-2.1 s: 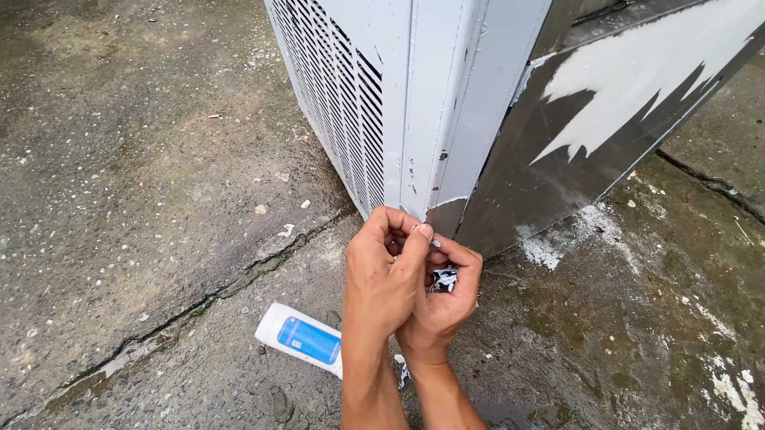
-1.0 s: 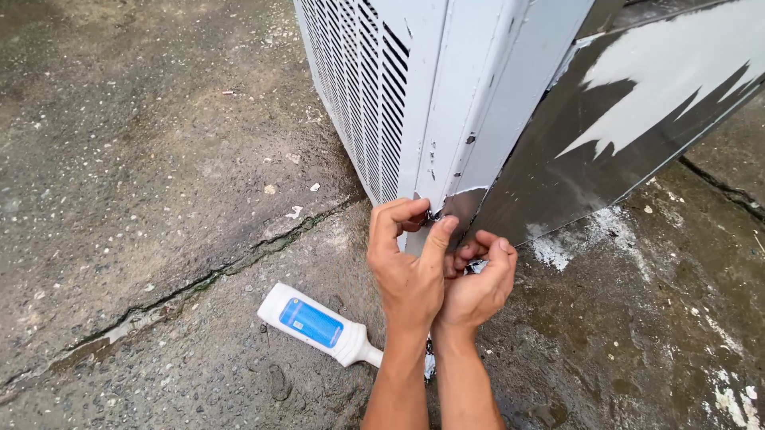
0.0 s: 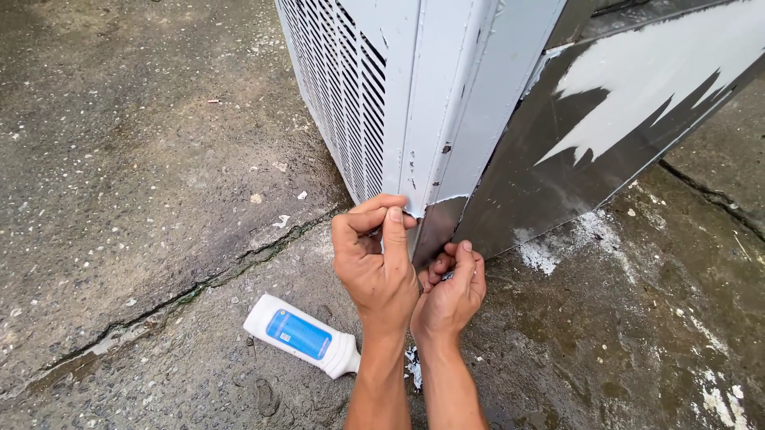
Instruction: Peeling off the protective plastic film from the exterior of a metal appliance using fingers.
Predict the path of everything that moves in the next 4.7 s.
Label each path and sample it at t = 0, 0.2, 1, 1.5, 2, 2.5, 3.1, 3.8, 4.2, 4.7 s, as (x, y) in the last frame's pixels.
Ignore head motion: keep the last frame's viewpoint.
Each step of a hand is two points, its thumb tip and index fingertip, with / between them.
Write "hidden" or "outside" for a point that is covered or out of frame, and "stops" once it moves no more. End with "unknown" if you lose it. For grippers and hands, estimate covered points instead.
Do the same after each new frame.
crumpled wad of plastic film scraps: (446, 276) (445, 276) (456, 259) (466, 242) hidden hidden (450, 218) (466, 257) (458, 263) (471, 232)
torn grey and black film strip: hidden (412, 214) (413, 211) (407, 204) (381, 195) (371, 160) (403, 185) (427, 226) (379, 200) (336, 189)
left hand: (392, 208)/(389, 216) (381, 207)/(374, 216) (402, 205)/(406, 203) (387, 198)/(388, 200) (368, 189)/(366, 191) (362, 158)/(352, 152) (373, 181)/(381, 189) (383, 214)/(373, 173) (394, 188)/(395, 174) (357, 183)/(341, 138)
right hand: (467, 241)/(448, 248) (467, 243)/(448, 250) (460, 244)/(444, 255) (412, 212)/(450, 192) (390, 199)/(397, 193) (381, 170)/(381, 165) (404, 170)/(410, 159) (448, 218)/(447, 217) (429, 237)/(449, 195) (426, 202)/(467, 190)

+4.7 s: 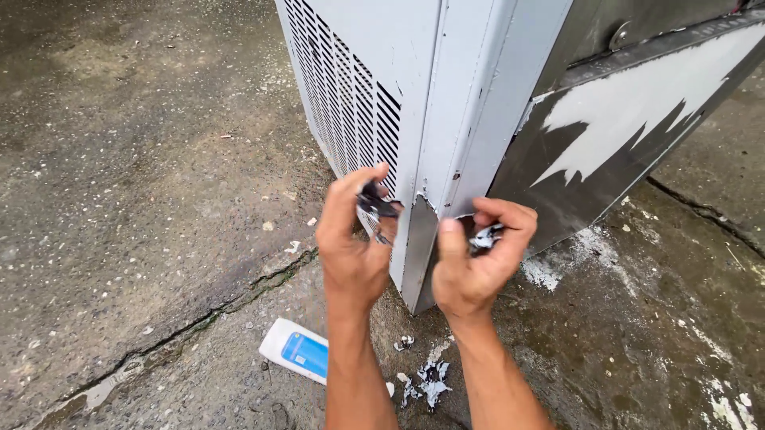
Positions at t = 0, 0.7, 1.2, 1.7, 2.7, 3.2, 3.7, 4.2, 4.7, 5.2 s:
crumpled wad of plastic film scraps: (485, 238) (496, 244) (498, 243) (493, 244) (490, 245) (491, 244) (466, 270) (577, 245) (631, 221) hidden
torn grey and black film strip: (377, 204) (390, 200) (376, 211) (403, 216) (394, 207) (374, 226) (433, 276) hidden hidden hidden
left hand: (394, 198)/(380, 163) (400, 177)/(401, 174) (408, 202)/(386, 172) (410, 178)/(407, 183) (410, 191)/(410, 196) (392, 216)/(396, 220) (434, 272)/(440, 248) (520, 234)/(512, 211) (455, 203)/(443, 190) (433, 194)/(437, 210)
right hand: (447, 214)/(480, 203) (486, 211)/(482, 218) (486, 210)/(482, 220) (482, 211)/(479, 222) (479, 212)/(479, 223) (482, 213)/(480, 224) (441, 251)/(433, 236) (627, 216)/(581, 234) (668, 187)/(632, 195) (638, 174)/(619, 184)

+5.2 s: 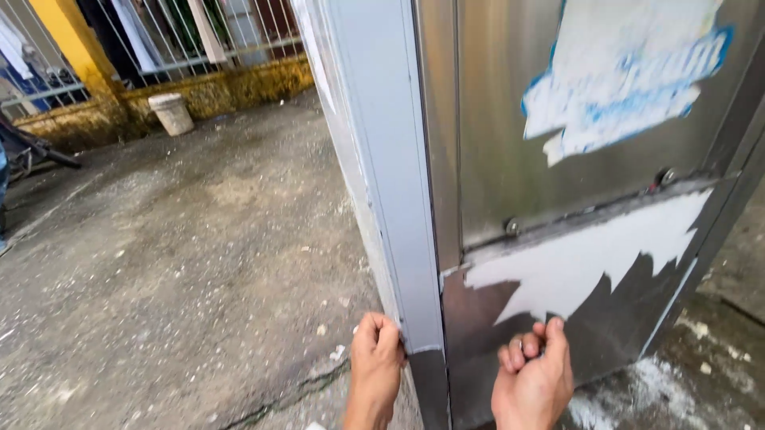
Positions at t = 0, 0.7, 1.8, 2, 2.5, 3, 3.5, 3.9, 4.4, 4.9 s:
crumpled wad of plastic film scraps: hidden hidden (385, 177) (372, 190) (369, 203) (430, 202) (380, 188) (393, 196) (413, 193) (423, 207)
left hand: (392, 326)/(391, 340) (335, 229)/(323, 215) (341, 208)/(342, 231) (339, 216)/(340, 228) (330, 213)/(308, 199) (333, 208)/(327, 204) (335, 218)/(332, 214) (329, 243)/(309, 214) (324, 197)/(328, 212) (346, 221)/(351, 214)
right hand: (557, 322)/(538, 330) (475, 265)/(458, 286) (331, 186)/(383, 208) (341, 183)/(379, 205) (337, 191)/(351, 216) (395, 188)/(406, 217) (333, 190)/(366, 211) (366, 193)/(391, 210) (382, 184)/(394, 211) (385, 195)/(405, 221)

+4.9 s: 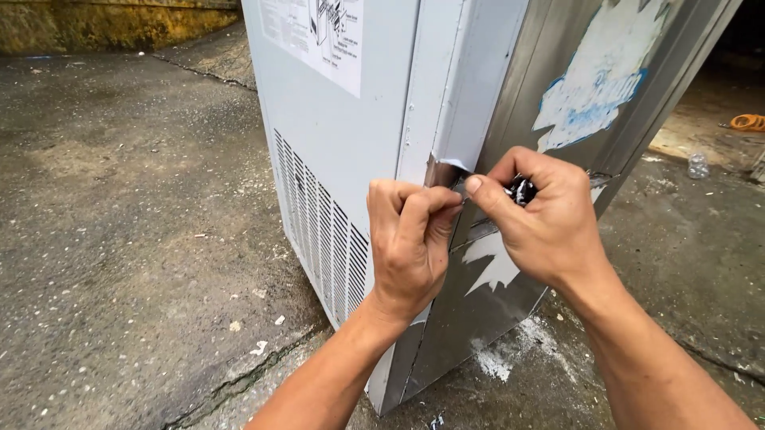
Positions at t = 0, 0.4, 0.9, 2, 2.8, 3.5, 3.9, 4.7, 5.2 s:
crumpled wad of plastic film scraps: (520, 191) (509, 178) (601, 200) (624, 182) (519, 186) (590, 208) (568, 228) (498, 211) (519, 233)
left hand: (453, 202)/(452, 195) (454, 209)/(453, 201) (455, 192)/(463, 184) (476, 189)/(482, 195) (478, 194)/(498, 176) (508, 201)/(490, 194) (473, 190)/(465, 206) (459, 198)/(482, 177) (478, 204)/(477, 206)
right hand: (470, 178)/(494, 203) (463, 165)/(496, 190) (558, 172)/(563, 207) (593, 169)/(593, 191) (495, 173)/(503, 187) (558, 196)/(558, 187) (532, 214)/(536, 194) (482, 188)/(482, 188) (479, 221)/(492, 188)

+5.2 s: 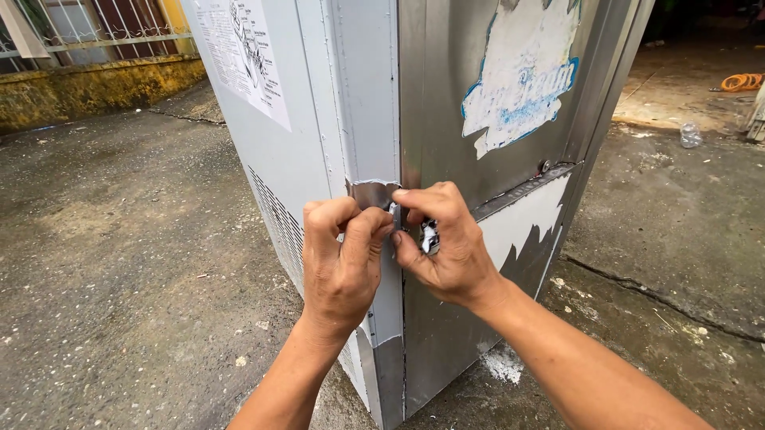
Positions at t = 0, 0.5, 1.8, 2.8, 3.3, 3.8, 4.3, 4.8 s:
crumpled wad of plastic film scraps: (429, 236) (432, 241) (408, 251) (424, 257) (408, 242) (452, 257) (420, 247) (418, 271)
torn grey and black film strip: hidden hidden hidden (353, 269) (348, 260) (363, 251) (376, 243) (358, 242)
left hand: (383, 215)/(383, 217) (376, 219)/(387, 213) (401, 241)/(395, 234) (342, 252)/(349, 253) (337, 245)/(344, 242) (376, 227)/(383, 229) (378, 234)/(385, 208) (367, 243)/(373, 248)
right hand: (392, 230)/(396, 198) (398, 226)/(396, 222) (391, 229)/(386, 212) (381, 238)/(389, 207) (379, 226)/(387, 219) (410, 252)/(422, 228) (391, 228)/(397, 225) (372, 261)/(392, 221)

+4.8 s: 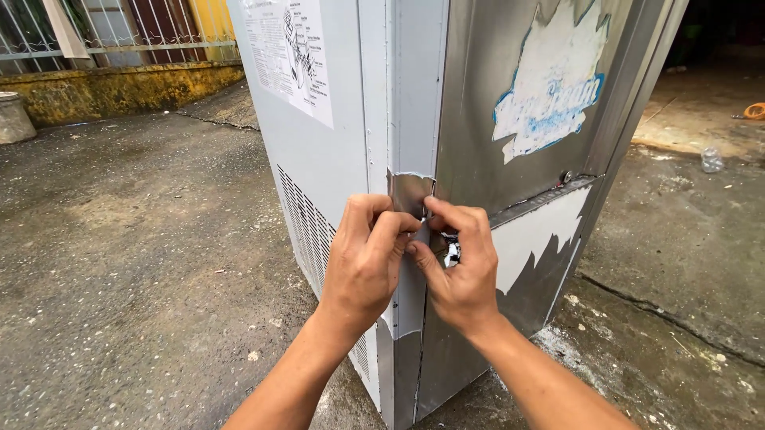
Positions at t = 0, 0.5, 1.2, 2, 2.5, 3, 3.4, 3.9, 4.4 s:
crumpled wad of plastic film scraps: (452, 252) (444, 254) (446, 257) (449, 247) (442, 250) (445, 257) (441, 259) (438, 262) (435, 265)
torn grey and black film strip: (400, 221) (383, 219) (382, 222) (408, 240) (380, 232) (345, 226) (362, 230) (373, 224) (361, 220)
left hand: (408, 223)/(413, 228) (372, 224)/(379, 222) (383, 230)/(383, 228) (400, 234)/(402, 235) (376, 230)/(376, 227) (366, 214)/(349, 217) (386, 227)/(372, 210) (375, 217)/(374, 216) (394, 226)/(366, 205)
right hand: (410, 241)/(430, 205) (401, 237)/(419, 226) (419, 235)/(418, 236) (400, 247)/(433, 210) (395, 250)/(423, 219) (403, 252)/(425, 230) (401, 249)/(423, 237) (402, 248)/(421, 246) (401, 248)/(417, 249)

